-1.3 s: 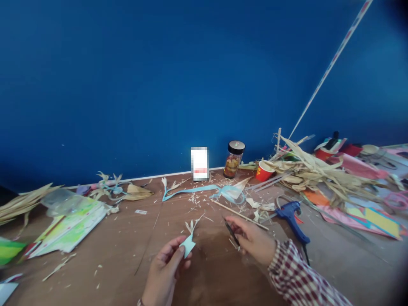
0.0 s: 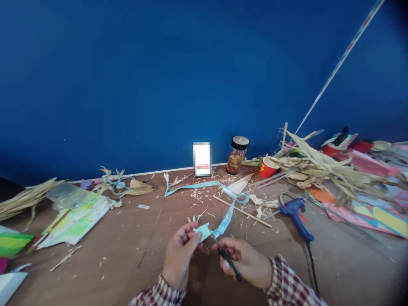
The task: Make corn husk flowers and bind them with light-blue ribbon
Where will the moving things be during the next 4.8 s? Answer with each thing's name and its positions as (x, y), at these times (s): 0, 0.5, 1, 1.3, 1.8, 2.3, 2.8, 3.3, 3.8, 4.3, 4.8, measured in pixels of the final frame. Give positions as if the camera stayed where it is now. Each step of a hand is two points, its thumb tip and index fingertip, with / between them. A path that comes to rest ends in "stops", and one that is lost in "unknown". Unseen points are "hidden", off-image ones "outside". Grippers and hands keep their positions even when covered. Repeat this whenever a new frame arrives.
black-handled scissors: (224, 255) (224, 253) (224, 254) (224, 253) (223, 251) (228, 247) (228, 224) (233, 229) stops
small light-blue ribbon piece: (203, 232) (203, 232) (204, 233) (204, 232) (204, 232) (202, 233) (177, 235) (177, 241) (175, 242) (197, 230) (200, 227)
left hand: (200, 230)/(196, 224) (202, 231)/(197, 224) (202, 231)/(198, 224) (202, 232)/(198, 224) (202, 230)/(198, 224) (199, 231)/(196, 224) (177, 236)/(172, 232) (178, 242)/(175, 237) (177, 244)/(174, 237) (191, 234)/(191, 230) (195, 234)/(193, 236)
right hand: (220, 269)/(212, 252) (221, 265)/(213, 250) (220, 264)/(213, 252) (220, 265)/(214, 252) (219, 256)/(215, 250) (223, 250)/(221, 236) (231, 229)/(228, 219) (266, 255)/(249, 235) (231, 302)/(219, 277) (198, 232)/(201, 232) (203, 228)/(204, 229)

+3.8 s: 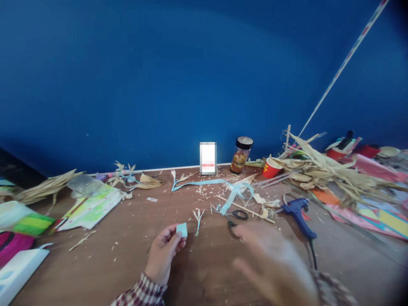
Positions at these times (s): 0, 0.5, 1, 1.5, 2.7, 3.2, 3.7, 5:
small light-blue ribbon piece: (182, 230) (203, 221) (205, 219) (203, 226) (204, 226) (205, 225) stops
corn husk flower: (198, 218) (198, 218) (201, 214) (198, 210) stops
left hand: (184, 231)/(181, 226) (197, 223)/(196, 221) (200, 225)/(198, 227) (200, 220)/(199, 221) (202, 220)/(200, 222) stops
right hand: (235, 282)/(224, 259) (204, 221)/(206, 222) (208, 219)/(209, 221) (205, 224)/(204, 227) stops

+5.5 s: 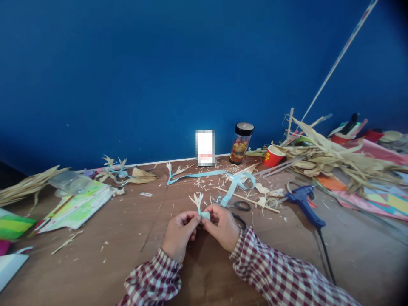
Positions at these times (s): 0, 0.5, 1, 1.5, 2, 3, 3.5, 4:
small light-blue ribbon piece: (205, 217) (207, 221) (207, 222) (206, 223) (207, 222) (199, 217) (186, 208) (187, 206)
corn husk flower: (198, 202) (201, 204) (203, 204) (204, 205) (204, 204) (207, 197) (203, 199) (203, 200)
left hand: (202, 214)/(200, 216) (204, 217)/(203, 219) (207, 220)/(205, 219) (204, 218)/(204, 219) (205, 219)/(204, 219) (196, 215)/(196, 214) (185, 207)/(182, 204) (187, 207)/(183, 204)
right hand: (202, 220)/(203, 218) (208, 209)/(205, 216) (205, 213)/(205, 215) (205, 213)/(207, 217) (206, 213)/(207, 217) (209, 209)/(209, 204) (211, 212)/(207, 209) (265, 266)/(250, 247)

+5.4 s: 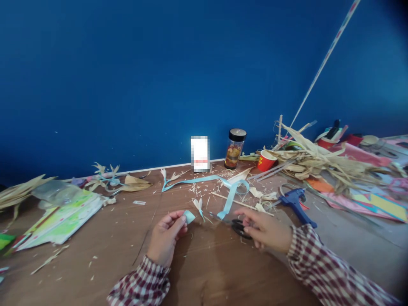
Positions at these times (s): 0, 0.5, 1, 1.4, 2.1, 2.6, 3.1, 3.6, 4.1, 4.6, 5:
black-handled scissors: (237, 226) (225, 223) (226, 226) (243, 201) (262, 196) (263, 213) (375, 218) (261, 227) (232, 231) (225, 224) (220, 219)
small light-blue ribbon piece: (189, 217) (188, 217) (189, 216) (188, 217) (191, 216) (198, 207) (205, 199) (211, 191) (185, 219) (185, 220) (185, 223)
left hand: (186, 217)/(184, 213) (187, 216)/(185, 212) (187, 217)/(185, 214) (187, 217)/(185, 215) (189, 217)/(189, 215) (249, 231)/(254, 236) (229, 186)/(229, 185) (211, 192)/(209, 189) (185, 219)/(183, 214) (185, 220)/(182, 217) (185, 220)/(183, 214)
right hand: (245, 228)/(235, 214) (231, 223)/(226, 217) (230, 238)/(227, 233) (246, 213)/(239, 213) (272, 206)/(266, 213) (275, 215)/(269, 223) (376, 217)/(348, 237) (264, 234)/(262, 235) (241, 240)/(238, 238) unknown

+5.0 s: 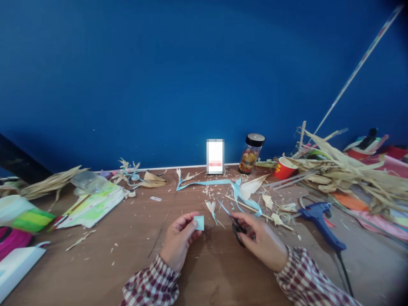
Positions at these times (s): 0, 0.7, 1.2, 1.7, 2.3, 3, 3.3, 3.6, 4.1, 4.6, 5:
black-handled scissors: (234, 224) (236, 235) (239, 222) (243, 218) (244, 214) (256, 210) stops
small light-blue ribbon piece: (199, 223) (205, 227) (204, 226) (205, 225) (205, 227) (206, 228) (210, 220) (221, 221) (220, 224) stops
corn husk flower: (212, 208) (212, 208) (212, 208) (212, 208) (212, 208) (212, 208) (227, 199) (227, 204) (223, 206) stops
left hand: (199, 220)/(197, 214) (203, 223)/(200, 216) (203, 222)/(201, 215) (203, 222)/(203, 219) (203, 223)/(203, 219) (205, 225)/(204, 223) (209, 216)/(205, 215) (220, 221)/(216, 220) (220, 227)/(217, 221) (213, 221)/(216, 220) (217, 224)/(216, 222)
right hand: (242, 233)/(232, 216) (240, 252)/(229, 235) (243, 236)/(236, 223) (249, 232)/(243, 216) (246, 222)/(240, 212) (214, 213)/(216, 212) (225, 203)/(229, 194) (224, 207)/(227, 197) (221, 211)/(225, 200) stops

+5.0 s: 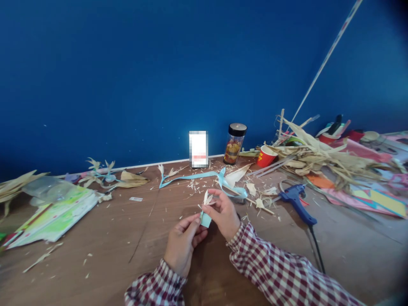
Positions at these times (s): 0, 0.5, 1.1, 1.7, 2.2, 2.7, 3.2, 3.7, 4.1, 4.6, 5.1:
small light-blue ribbon piece: (205, 219) (205, 219) (205, 221) (201, 219) (202, 221) (201, 222) (201, 223) (202, 224) (202, 224) (200, 222) (198, 228)
corn husk flower: (207, 201) (207, 201) (206, 201) (202, 200) (204, 202) (204, 201) (204, 201) (204, 201) (204, 201) (204, 200) (199, 206)
right hand: (204, 206)/(209, 192) (204, 207)/(209, 193) (203, 208)/(207, 193) (208, 201)/(213, 190) (202, 210)/(200, 216) (200, 213)/(199, 217) (200, 214)/(200, 218) (201, 214)/(201, 218) (200, 215)/(200, 218) (200, 213)/(201, 219) (198, 221)/(196, 223)

